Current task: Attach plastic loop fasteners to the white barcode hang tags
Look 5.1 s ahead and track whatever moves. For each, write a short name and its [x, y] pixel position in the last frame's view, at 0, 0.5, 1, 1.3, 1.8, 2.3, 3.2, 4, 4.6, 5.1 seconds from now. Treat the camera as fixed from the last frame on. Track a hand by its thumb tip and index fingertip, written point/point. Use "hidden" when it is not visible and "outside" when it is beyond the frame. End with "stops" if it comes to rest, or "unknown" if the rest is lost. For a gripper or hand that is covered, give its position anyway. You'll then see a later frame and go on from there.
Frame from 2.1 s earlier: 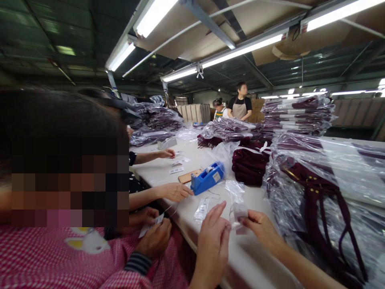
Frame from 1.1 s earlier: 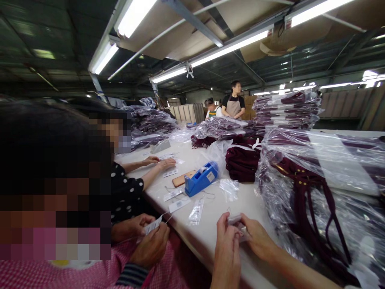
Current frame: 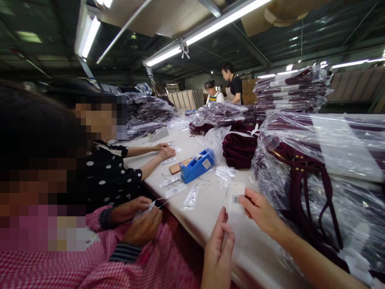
white barcode hang tag with string: [236, 198] [236, 199] [245, 187] [245, 188] [240, 198] [237, 204] [237, 202] [235, 203] [233, 207] [231, 212]
small clear plastic bag: [227, 226] [234, 231] [236, 236] [241, 241] [240, 244] [241, 244] [241, 248] [238, 247] [237, 250] [234, 252]
left hand: [234, 232]/[235, 237] [239, 233]/[240, 239] [240, 238]/[235, 244] [241, 241]/[233, 246] [239, 241]/[231, 248] [240, 241]/[234, 245] [239, 239]/[232, 243] [236, 233]/[234, 231] [234, 232]/[233, 228] [230, 229]/[230, 233]
right hand: [239, 198]/[245, 208] [240, 197]/[247, 206] [248, 187]/[249, 198] [248, 189]/[248, 200] [243, 200]/[246, 213] [241, 202]/[242, 213] [240, 201]/[245, 213] [240, 202]/[243, 211] [238, 206]/[244, 216] [235, 210]/[241, 220]

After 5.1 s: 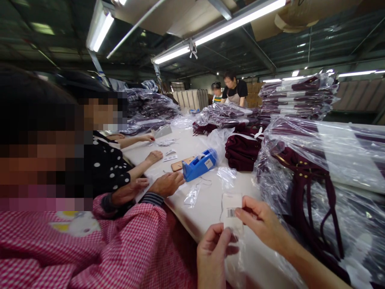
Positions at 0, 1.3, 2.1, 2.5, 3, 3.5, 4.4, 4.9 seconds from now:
white barcode hang tag with string: [233, 213] [234, 212] [235, 214] [235, 219] [237, 228] [235, 221] stops
small clear plastic bag: [235, 252] [237, 251] [231, 244] [223, 242] [220, 242] [221, 238] [226, 258] [220, 262]
left hand: [232, 229]/[231, 233] [232, 232]/[229, 224] [229, 236]/[223, 226] [228, 238]/[225, 235] [221, 245]/[221, 237] [222, 243]/[226, 239] [227, 232]/[223, 230] [219, 231]/[218, 231]
right hand: [237, 211]/[242, 221] [237, 210]/[237, 217] [235, 212]/[232, 214] [237, 222]/[231, 226] [238, 231]/[235, 238] [236, 225]/[233, 232] [232, 220]/[232, 222] [238, 220]/[239, 222]

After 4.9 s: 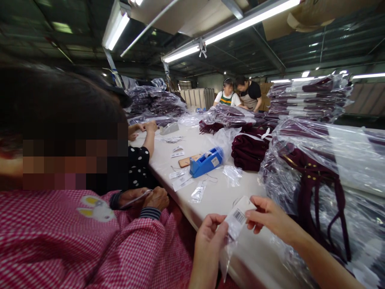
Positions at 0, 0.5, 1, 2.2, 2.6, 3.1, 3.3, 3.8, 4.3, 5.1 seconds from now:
white barcode hang tag with string: [239, 216] [234, 210] [228, 221] [243, 209] [242, 213] [249, 200] [252, 196] [258, 184] [255, 181] [240, 195]
small clear plastic bag: [227, 250] [204, 220] [203, 212] hidden hidden hidden hidden hidden hidden hidden
small clear plastic bag: hidden hidden hidden hidden hidden hidden hidden hidden [231, 171] [228, 194]
left hand: [226, 223]/[225, 223] [219, 229]/[221, 214] [213, 216]/[220, 206] [188, 241]/[187, 232] unknown
right hand: [245, 214]/[245, 216] [239, 213]/[235, 213] [230, 231]/[224, 230] [242, 217]/[241, 223] [242, 222]/[241, 231] unknown

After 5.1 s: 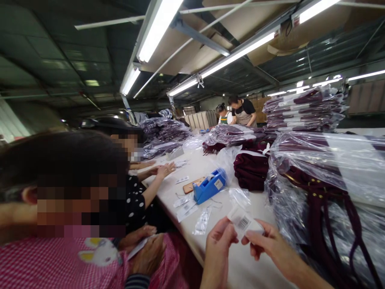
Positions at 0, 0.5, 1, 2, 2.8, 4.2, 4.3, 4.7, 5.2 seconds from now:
white barcode hang tag with string: [244, 224] [246, 241] [261, 230] [276, 265] [277, 270] [276, 275] [278, 277] [281, 278] [283, 283]
small clear plastic bag: [232, 224] [238, 235] [246, 266] [256, 271] [258, 275] [257, 274] [258, 275] [261, 276] [262, 282]
left hand: [232, 225]/[233, 222] [236, 235]/[236, 253] [241, 257]/[242, 263] [249, 272]/[248, 280] [255, 274]/[254, 278] [252, 262]/[256, 272] [253, 261]/[256, 271] [253, 259]/[258, 268] [262, 262]/[264, 269]
right hand: [247, 234]/[243, 234] [251, 231]/[249, 224] [260, 223]/[260, 228] [266, 254]/[264, 261] [264, 261]/[259, 264] [266, 263]/[259, 266] [267, 264]/[261, 269] [268, 265]/[264, 271] [273, 267]/[268, 272]

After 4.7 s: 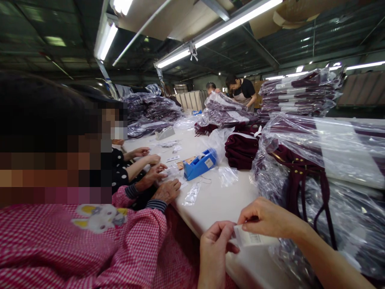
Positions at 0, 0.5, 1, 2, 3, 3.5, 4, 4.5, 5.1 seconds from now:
white barcode hang tag with string: [255, 237] [256, 240] [252, 233] [243, 216] [241, 223] [242, 227] [240, 217] [230, 212] [234, 214]
small clear plastic bag: [238, 236] [239, 240] [236, 227] [231, 204] [229, 206] [226, 208] [229, 206] [220, 206] [215, 201]
left hand: [233, 224]/[236, 230] [241, 226]/[241, 231] [233, 221]/[230, 202] [228, 207]/[230, 205] [226, 202]/[227, 202] [227, 206]/[227, 203] [232, 207]/[229, 203] [228, 209]/[224, 203] [216, 206]/[211, 202]
right hand: [246, 228]/[241, 232] [249, 230]/[245, 234] [246, 224]/[233, 217] [237, 203]/[233, 201] [235, 207]/[235, 213] [235, 210]/[236, 215] [235, 203]/[237, 206] [234, 210]/[238, 217] [238, 215]/[240, 217]

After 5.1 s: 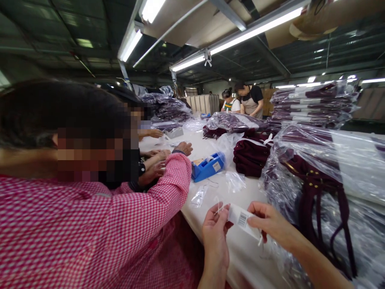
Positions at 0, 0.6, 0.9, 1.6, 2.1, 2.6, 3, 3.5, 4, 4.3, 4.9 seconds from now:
white barcode hang tag with string: [244, 220] [255, 226] [256, 235] [253, 229] [253, 230] [253, 229] [252, 229] [248, 226] [245, 234] [245, 233] [247, 236]
small clear plastic bag: [225, 204] [231, 207] [236, 209] [236, 209] [233, 207] [234, 209] [230, 208] [236, 210] [234, 209] [237, 211] [238, 211]
left hand: [226, 209]/[220, 204] [237, 212]/[231, 209] [239, 218]/[235, 215] [237, 221]/[237, 211] [234, 210]/[235, 218] [236, 213]/[239, 222] [234, 216]/[238, 225] [239, 220]/[237, 221] [237, 219]/[234, 228] [235, 215]/[232, 217] [234, 217]/[235, 218]
right hand: [249, 221]/[250, 223] [247, 213]/[254, 224] [246, 222]/[253, 232] [244, 215]/[250, 225] [244, 215]/[240, 217] [245, 215]/[246, 221] [245, 214]/[243, 219] [245, 213]/[243, 220] [243, 219]/[244, 225] stops

